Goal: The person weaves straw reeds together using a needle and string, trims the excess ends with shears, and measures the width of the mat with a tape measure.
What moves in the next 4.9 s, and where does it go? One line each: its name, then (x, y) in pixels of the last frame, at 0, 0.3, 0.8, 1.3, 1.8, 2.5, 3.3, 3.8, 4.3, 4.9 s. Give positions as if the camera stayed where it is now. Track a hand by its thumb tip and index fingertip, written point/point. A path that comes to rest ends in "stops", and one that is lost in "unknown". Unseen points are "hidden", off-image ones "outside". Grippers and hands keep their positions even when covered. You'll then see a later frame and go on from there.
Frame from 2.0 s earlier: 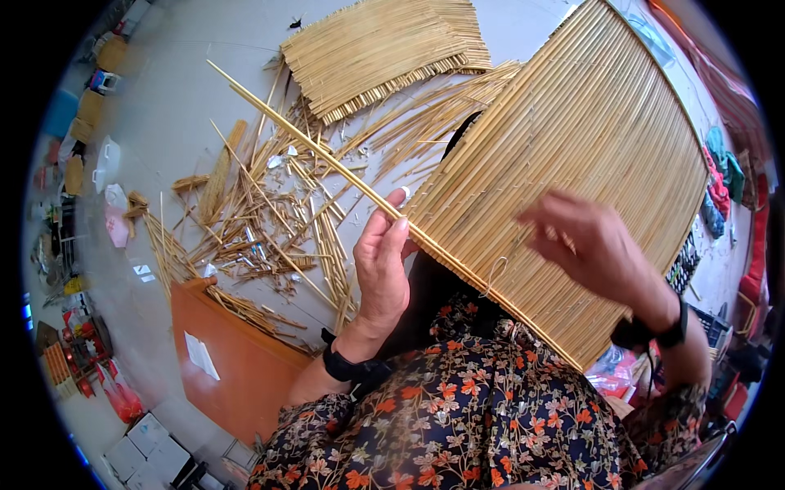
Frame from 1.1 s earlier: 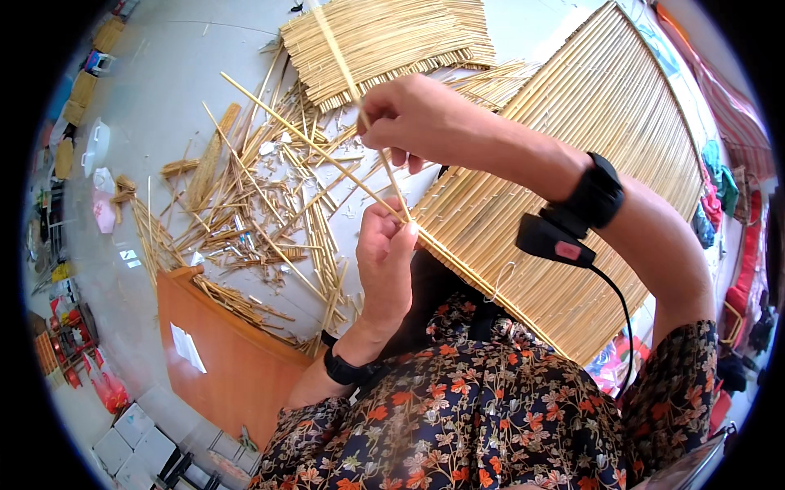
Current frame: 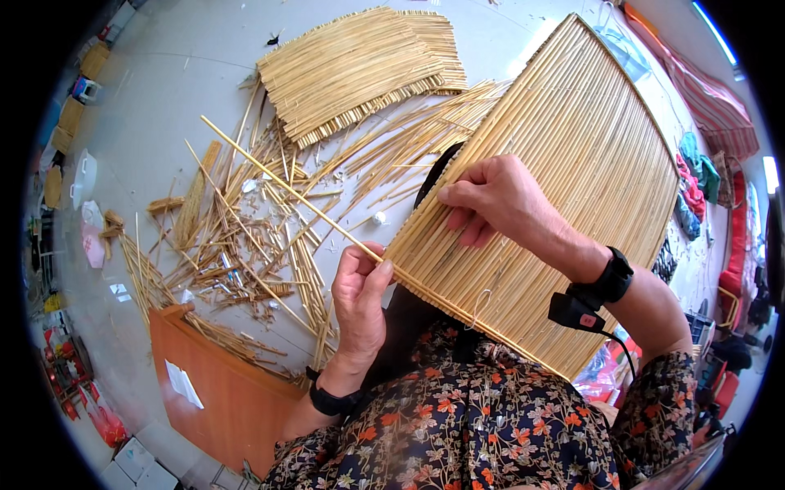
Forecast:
left hand: (385, 263)/(380, 251) (384, 262)/(380, 251) (387, 256)/(384, 246) (390, 258)/(388, 235) (389, 266)/(382, 244) (389, 266)/(387, 247) stops
right hand: (443, 189)/(451, 211) (445, 191)/(457, 210) (454, 184)/(467, 210) (313, 197)/(309, 164) (390, 174)/(396, 177) (470, 165)/(454, 152) (467, 112)/(463, 119) (492, 136)/(495, 136) (489, 146)/(502, 143) (432, 194)/(434, 180)

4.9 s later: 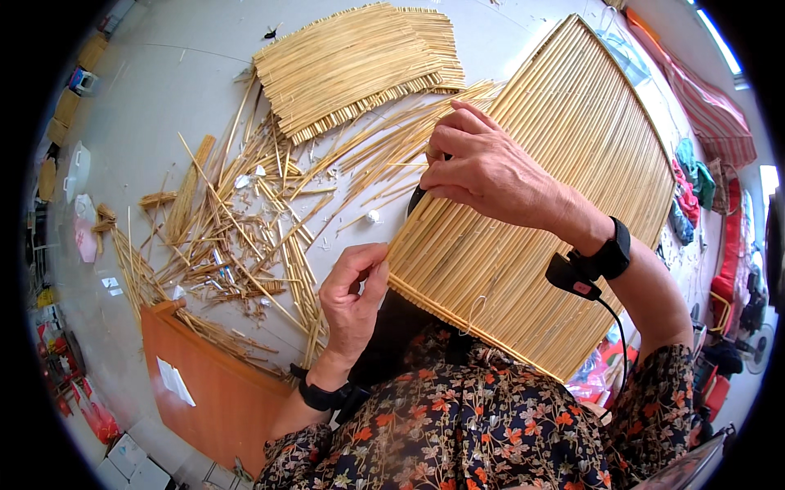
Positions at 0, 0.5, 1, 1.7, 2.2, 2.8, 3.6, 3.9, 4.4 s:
woven straw reed mat: (552, 200) (550, 201) (529, 221) (525, 224) (530, 207) (558, 202) (546, 204) (544, 207) (550, 203)
left hand: (383, 266)/(384, 249) (382, 268)/(384, 251) (365, 226)/(392, 226) (432, 209)/(449, 213) (440, 225)/(450, 218) (515, 251)/(520, 238) (474, 368)/(475, 344) (424, 376)/(442, 338) (255, 116)/(264, 105)
right hand: (429, 196)/(432, 182) (437, 198)/(430, 188) (443, 187)/(434, 178) (439, 192)/(432, 182) (518, 206)/(514, 162) (532, 297)/(521, 277) (540, 306)/(526, 291) (537, 312)/(527, 294) (543, 310)/(532, 295)

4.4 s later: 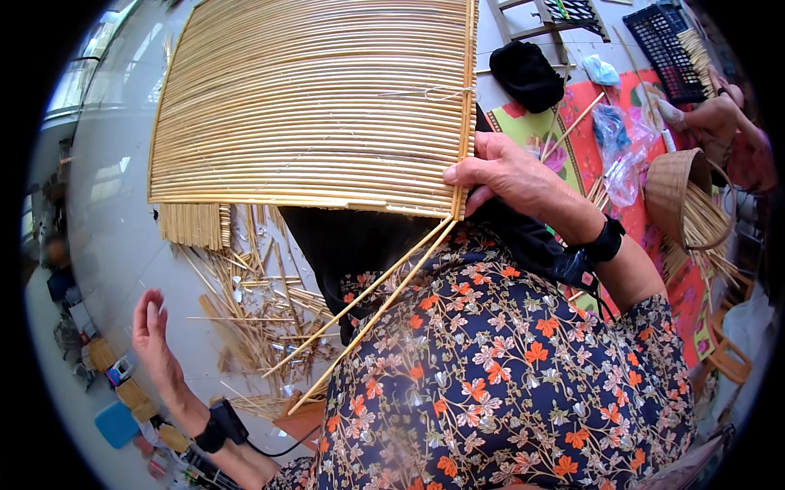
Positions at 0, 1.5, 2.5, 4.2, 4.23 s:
woven straw reed mat: (316, 96) (336, 79) (291, 115) (287, 107) (287, 108)
left hand: (158, 303)/(158, 289) (444, 195)/(460, 182) (470, 140)/(490, 95) (456, 176)/(485, 155) (455, 177)/(484, 155)
right hand: (445, 171)/(431, 164) (489, 201)/(491, 132) (500, 151)/(491, 112) (496, 154)/(489, 122) (496, 153)/(488, 122)

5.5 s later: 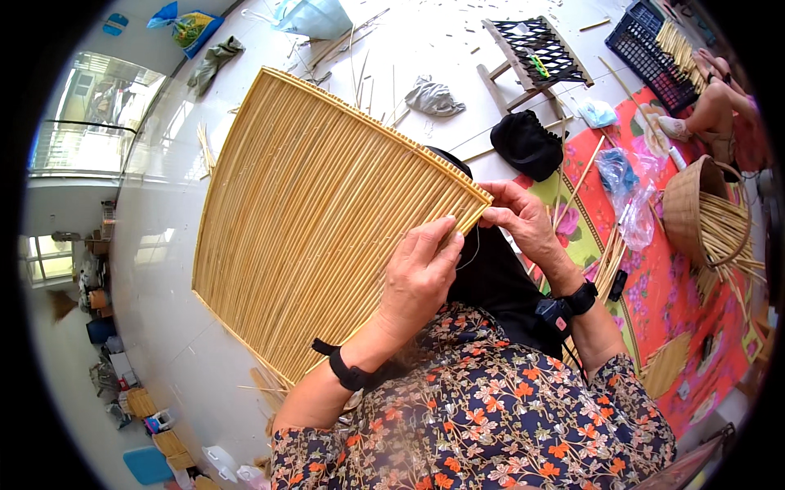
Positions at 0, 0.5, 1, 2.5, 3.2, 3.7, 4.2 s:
woven straw reed mat: (321, 220) (311, 226) (326, 227) (324, 227) (329, 221) (324, 218) (300, 227)
left hand: (447, 257)/(458, 236) (431, 278)/(442, 255) (415, 279)/(436, 260) (425, 291)/(434, 266) (456, 248)/(462, 232) (451, 241)/(455, 227) (415, 152)/(416, 137)
right hand: (484, 210)/(474, 187) (472, 231)/(464, 210) (471, 240)/(464, 218) (480, 236)/(467, 223) (465, 262)/(464, 274) (454, 257)/(454, 267) (419, 163)/(421, 172)

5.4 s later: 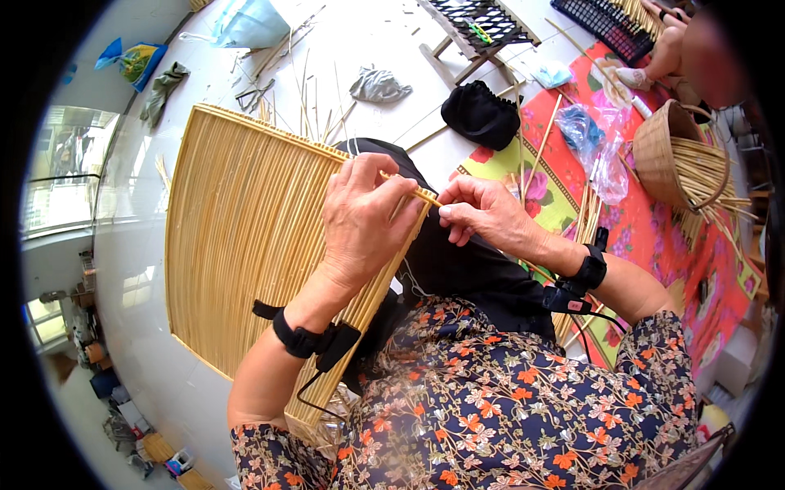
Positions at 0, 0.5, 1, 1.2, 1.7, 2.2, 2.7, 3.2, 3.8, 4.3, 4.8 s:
woven straw reed mat: (272, 245) (276, 247) (278, 248) (276, 245) (274, 248) (276, 244) (279, 241) (284, 238) (284, 225) (283, 219) (279, 217)
left hand: (411, 201)/(409, 187) (421, 207)/(425, 190) (434, 203)/(438, 191) (438, 203)/(441, 189) (439, 196)/(440, 187) (443, 188)/(441, 183) (442, 187)/(444, 176) (443, 187)/(444, 180) (445, 164)/(443, 156) (446, 151)/(445, 144) (445, 124)/(442, 119)
right hand: (443, 212)/(438, 208) (448, 211)/(451, 205) (461, 206)/(466, 203) (463, 205)/(469, 203) (463, 196)/(468, 194) (463, 189)/(469, 189) (469, 196)/(469, 195) (479, 207)/(467, 202) (472, 182)/(461, 170) (467, 169)/(456, 158) (470, 137)/(457, 129)

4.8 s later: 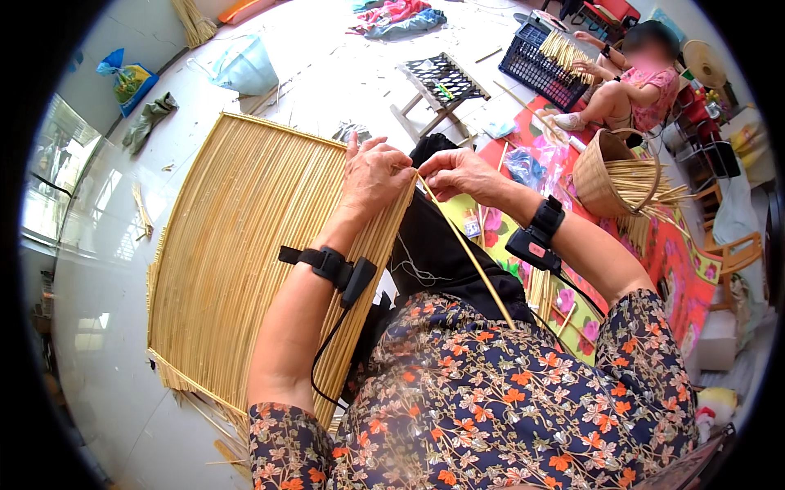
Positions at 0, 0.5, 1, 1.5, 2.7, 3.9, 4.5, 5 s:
woven straw reed mat: (255, 251) (238, 258) (235, 262) (242, 275) (264, 269) (260, 277) stops
left hand: (408, 170)/(405, 166) (387, 140)/(379, 138) (380, 159)/(373, 153) (378, 277)/(365, 257) (380, 271)/(394, 242) (387, 267)/(394, 244) (383, 264)/(387, 244) (382, 262)/(386, 238)
right hand: (430, 181)/(418, 175) (398, 149)/(393, 141) (385, 175)/(385, 159) (379, 228)/(380, 202) (403, 243)/(402, 231) (401, 245)/(399, 234) (396, 242)/(395, 232) (399, 240)/(388, 222)

